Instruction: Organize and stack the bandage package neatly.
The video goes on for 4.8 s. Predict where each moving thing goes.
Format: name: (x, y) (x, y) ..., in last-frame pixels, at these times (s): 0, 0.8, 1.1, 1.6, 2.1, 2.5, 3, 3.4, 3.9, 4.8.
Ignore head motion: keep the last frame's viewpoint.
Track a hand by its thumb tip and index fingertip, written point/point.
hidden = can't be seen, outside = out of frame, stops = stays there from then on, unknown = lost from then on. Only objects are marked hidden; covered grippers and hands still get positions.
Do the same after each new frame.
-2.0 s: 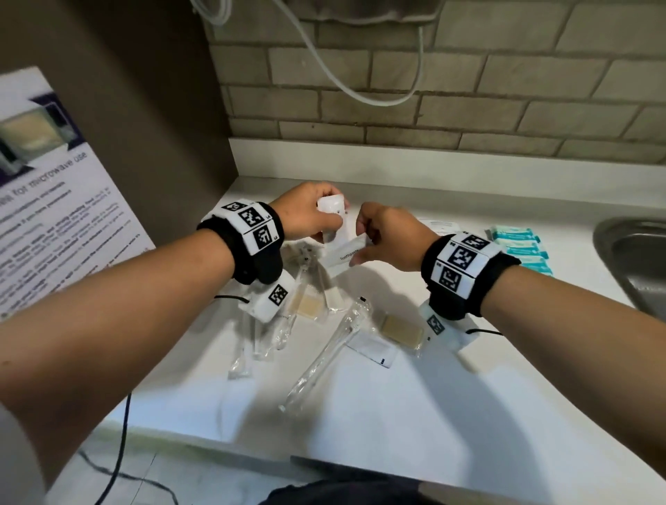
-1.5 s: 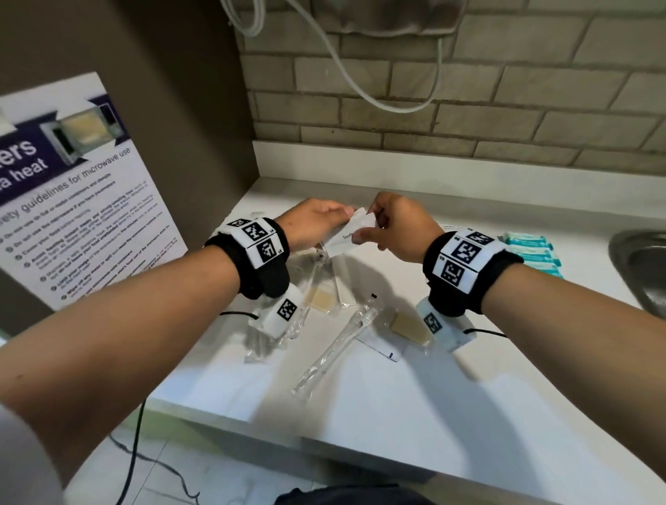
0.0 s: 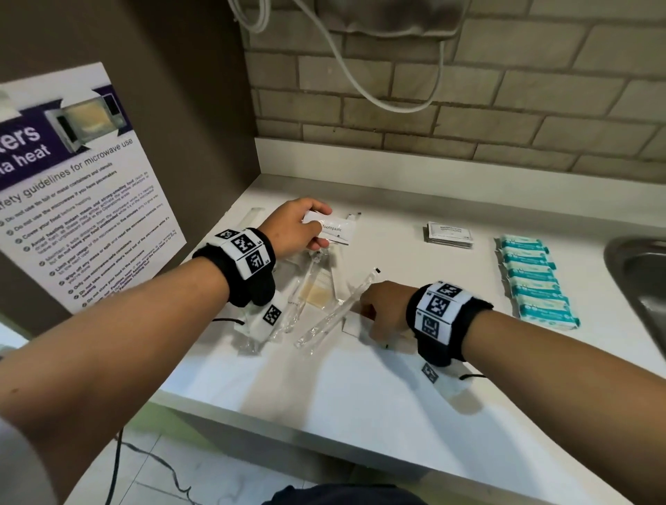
stack of white bandage packets: (331, 228) (321, 230) (328, 228) (274, 216) (229, 199) (254, 203) (271, 196) (271, 195) (264, 210) (344, 216)
white bandage packet: (357, 326) (349, 240) hidden hidden hidden hidden hidden hidden hidden hidden
white bandage packet: hidden hidden hidden hidden hidden (312, 246) (314, 244) (309, 235) (313, 199) (344, 187)
toothbrush in clear wrapper: (338, 312) (368, 358) stops
toothbrush in clear wrapper: hidden hidden hidden (294, 301) (298, 304) (292, 315) (295, 313) (295, 313) (295, 313) hidden
left hand: (316, 224)/(330, 214) (309, 230)/(326, 222) (306, 222)/(327, 216) (264, 217)/(272, 203) (215, 202)/(226, 188) (242, 203)/(253, 191) (261, 196)/(272, 185) (260, 195)/(271, 184) (252, 209)/(264, 199) (358, 219)/(361, 213)
right hand: (373, 336)/(371, 328) (342, 266)/(349, 223) (332, 254)/(337, 215) (285, 249)/(286, 201) (312, 265)/(300, 250) (321, 286)/(324, 280) (311, 255)/(321, 243) (307, 266)/(322, 250) (324, 211)/(326, 199) (353, 188)/(353, 179)

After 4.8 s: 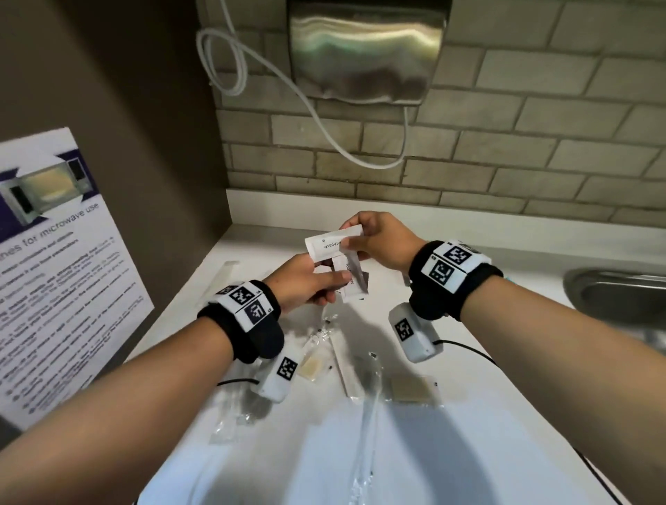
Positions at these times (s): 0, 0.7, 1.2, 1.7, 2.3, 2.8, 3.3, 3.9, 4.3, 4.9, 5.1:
stack of white bandage packets: (335, 273) (391, 257) (431, 261) (433, 282) (431, 325) (441, 327) (440, 326) (440, 307) (436, 305) stops
white bandage packet: (333, 244) (415, 245) (453, 275) hidden hidden hidden hidden hidden hidden hidden hidden
left hand: (350, 276)/(351, 268) (395, 261)/(388, 232) (419, 270)/(426, 252) (420, 275)/(422, 267) (416, 329)/(424, 318) (424, 317)/(417, 319) (421, 320)/(419, 328) (423, 306)/(426, 301) (430, 299)/(422, 303) (429, 313)/(427, 300) (430, 310)/(428, 295)
right hand: (342, 244)/(343, 235) (432, 238)/(436, 229) (433, 261)/(430, 244) (445, 267)/(434, 253) (442, 330)/(434, 323) (454, 327)/(447, 323) (454, 326)/(448, 317) (458, 315)/(454, 309) (448, 307)/(450, 307) (450, 317)/(447, 306) (451, 314)/(450, 305)

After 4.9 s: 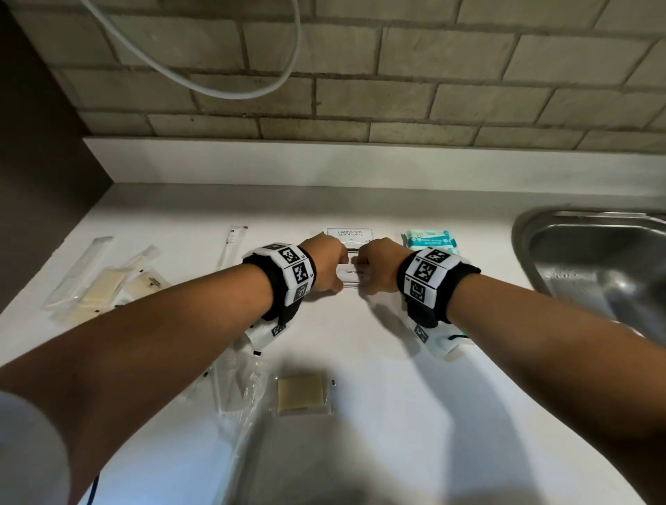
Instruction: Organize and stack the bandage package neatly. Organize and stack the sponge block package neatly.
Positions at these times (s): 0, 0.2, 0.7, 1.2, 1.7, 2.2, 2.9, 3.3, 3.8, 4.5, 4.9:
wrapped yellow sponge block: (302, 393) (302, 393) (302, 393) (251, 303) hidden hidden (115, 280) (88, 268) hidden hidden hidden
stack of wrapped yellow sponge blocks: (105, 286) (105, 286) (105, 286) (105, 286) (105, 286) (111, 282) (62, 274) (66, 281) (50, 253) (18, 263) (24, 265)
wrapped yellow sponge block: (148, 284) (148, 284) (148, 284) (148, 284) (148, 284) (148, 284) (148, 284) (148, 284) (133, 280) hidden hidden
wrapped yellow sponge block: (83, 313) (83, 313) (83, 313) (83, 313) (83, 313) (83, 313) (83, 313) (83, 313) (83, 313) (74, 324) (87, 314)
left hand: (341, 287)/(343, 268) (344, 283)/(346, 262) (306, 270)/(313, 251) (166, 349)/(162, 304) (137, 340)/(154, 315) (101, 309)/(86, 266) (30, 273)/(42, 268) (28, 248)/(64, 267) (11, 247)/(16, 219) outside outside
right hand: (364, 290)/(366, 275) (367, 286)/(369, 273) (317, 357)/(320, 320) (263, 321)/(267, 305) (174, 368)/(168, 342) (176, 422)/(181, 384) (105, 272)/(100, 280) (91, 264)/(80, 257) (138, 290)/(159, 279) (86, 338)/(69, 302) (105, 321)/(92, 308)

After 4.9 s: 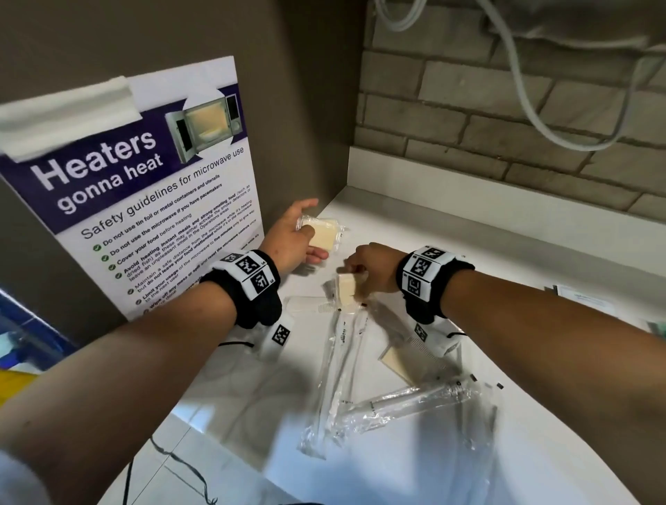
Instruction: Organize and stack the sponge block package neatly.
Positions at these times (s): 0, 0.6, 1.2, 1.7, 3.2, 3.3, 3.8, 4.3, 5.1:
stack of wrapped yellow sponge blocks: (322, 234) (379, 276) (376, 268) (415, 266) (651, 333) outside (638, 426) (646, 427) (647, 444)
wrapped yellow sponge block: (349, 287) (385, 269) hidden hidden hidden hidden hidden hidden hidden
wrapped yellow sponge block: (403, 363) (403, 363) (396, 350) (389, 339) hidden hidden hidden hidden hidden
left hand: (309, 229)/(322, 204) (390, 239)/(393, 260) (379, 261)/(380, 248) (417, 260)/(415, 233) (649, 351)/(647, 299) (655, 363)/(657, 299) (613, 425)/(609, 399) (606, 433)/(600, 392) (609, 415)/(600, 386)
right hand: (358, 298)/(352, 284) (384, 293)/(395, 268) (401, 360)/(419, 370) (413, 364)/(427, 361) (614, 364)/(643, 296) (636, 386)/(657, 324) (637, 443)/(634, 413) (642, 445)/(634, 398) (654, 450)/(643, 406)

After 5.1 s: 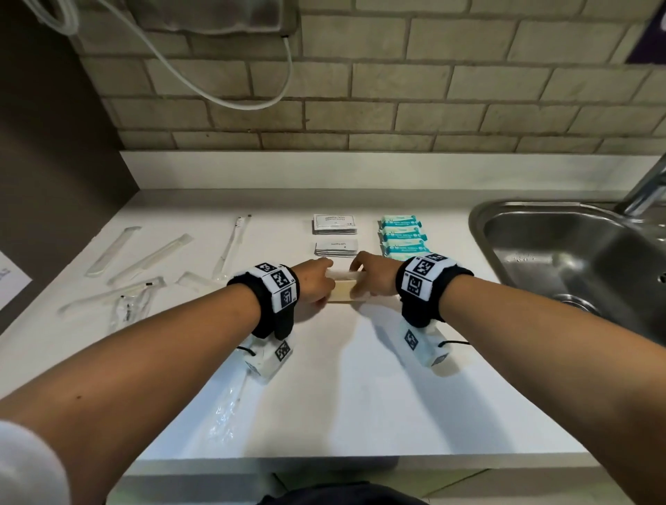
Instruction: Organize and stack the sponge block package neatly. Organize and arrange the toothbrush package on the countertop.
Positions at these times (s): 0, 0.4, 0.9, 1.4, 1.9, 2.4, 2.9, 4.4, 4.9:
stack of wrapped yellow sponge blocks: (342, 291) (339, 278) (340, 273) stops
toothbrush in clear wrapper: (231, 401) (231, 401) (231, 401) (231, 401) (275, 374) (270, 237) (250, 287) (140, 274) (149, 238)
toothbrush in clear wrapper: (231, 247) (231, 247) (231, 247) (235, 242) (238, 237) (222, 237) (189, 284) (71, 233) (91, 236)
toothbrush in clear wrapper: (174, 352) (174, 352) (174, 352) (174, 352) (174, 352) (174, 352) (148, 336) hidden hidden
toothbrush in clear wrapper: hidden hidden hidden hidden hidden hidden hidden (41, 268) (64, 270)
left hand: (328, 285)/(331, 270) (331, 275)/(319, 256) (330, 266)/(324, 269) (290, 239)/(286, 232) (240, 251)/(223, 255) (213, 253)/(203, 258) (183, 301)/(171, 302) (64, 223)/(60, 223) (85, 228)/(80, 232)
right hand: (354, 294)/(354, 271) (356, 282)/(362, 281) (354, 277)/(361, 276) (296, 274)/(308, 263) (260, 335)/(272, 329) (269, 243)/(299, 236) (244, 284)/(258, 287) (124, 277)/(147, 278) (142, 222)/(142, 231)

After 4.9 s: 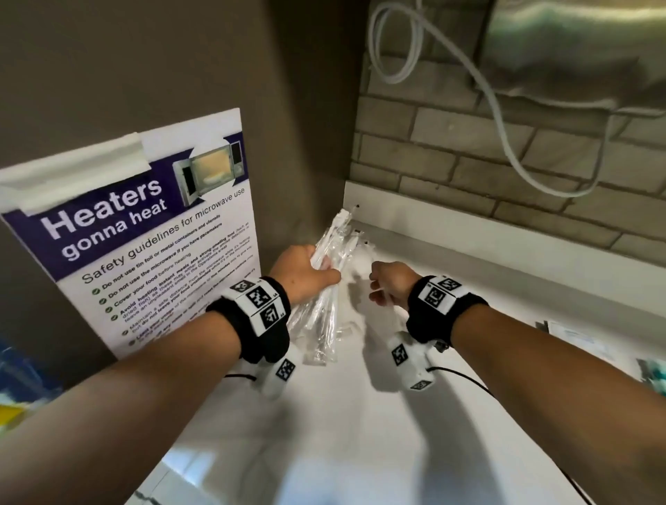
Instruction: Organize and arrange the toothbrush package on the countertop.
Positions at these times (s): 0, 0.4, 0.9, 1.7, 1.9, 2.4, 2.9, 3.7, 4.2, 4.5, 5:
toothbrush in clear wrapper: (383, 297) (506, 333) (550, 369) (544, 341) stops
toothbrush in clear wrapper: (326, 271) (432, 310) (491, 338) (445, 334) (433, 324) (427, 312) (426, 308) (423, 331) (433, 297) stops
toothbrush in clear wrapper: hidden hidden hidden (505, 337) (496, 351) (498, 324) (498, 324) (498, 324) (488, 358) (478, 358) (510, 343)
toothbrush in clear wrapper: (328, 323) hidden hidden (479, 360) (479, 360) (471, 333) (460, 342) (460, 347) (463, 350) (463, 341) (486, 352)
left hand: (339, 272)/(327, 270) (447, 318)/(427, 304) (517, 348)/(483, 335) (458, 335)/(446, 338) (454, 328)/(436, 315) (431, 329)/(426, 311) (423, 330)/(425, 311) (431, 350)/(409, 337) (454, 377)/(454, 341) (455, 369)/(455, 332) (481, 388)/(485, 342)
right hand: (372, 272)/(370, 282) (475, 317)/(498, 332) (510, 346)/(543, 353) (486, 378)/(489, 364) (494, 387)/(496, 371) (446, 353)/(465, 348) (458, 351)/(459, 347) (444, 379)/(451, 351) (483, 384)/(483, 353) (469, 377)/(468, 349) (495, 391)/(497, 363)

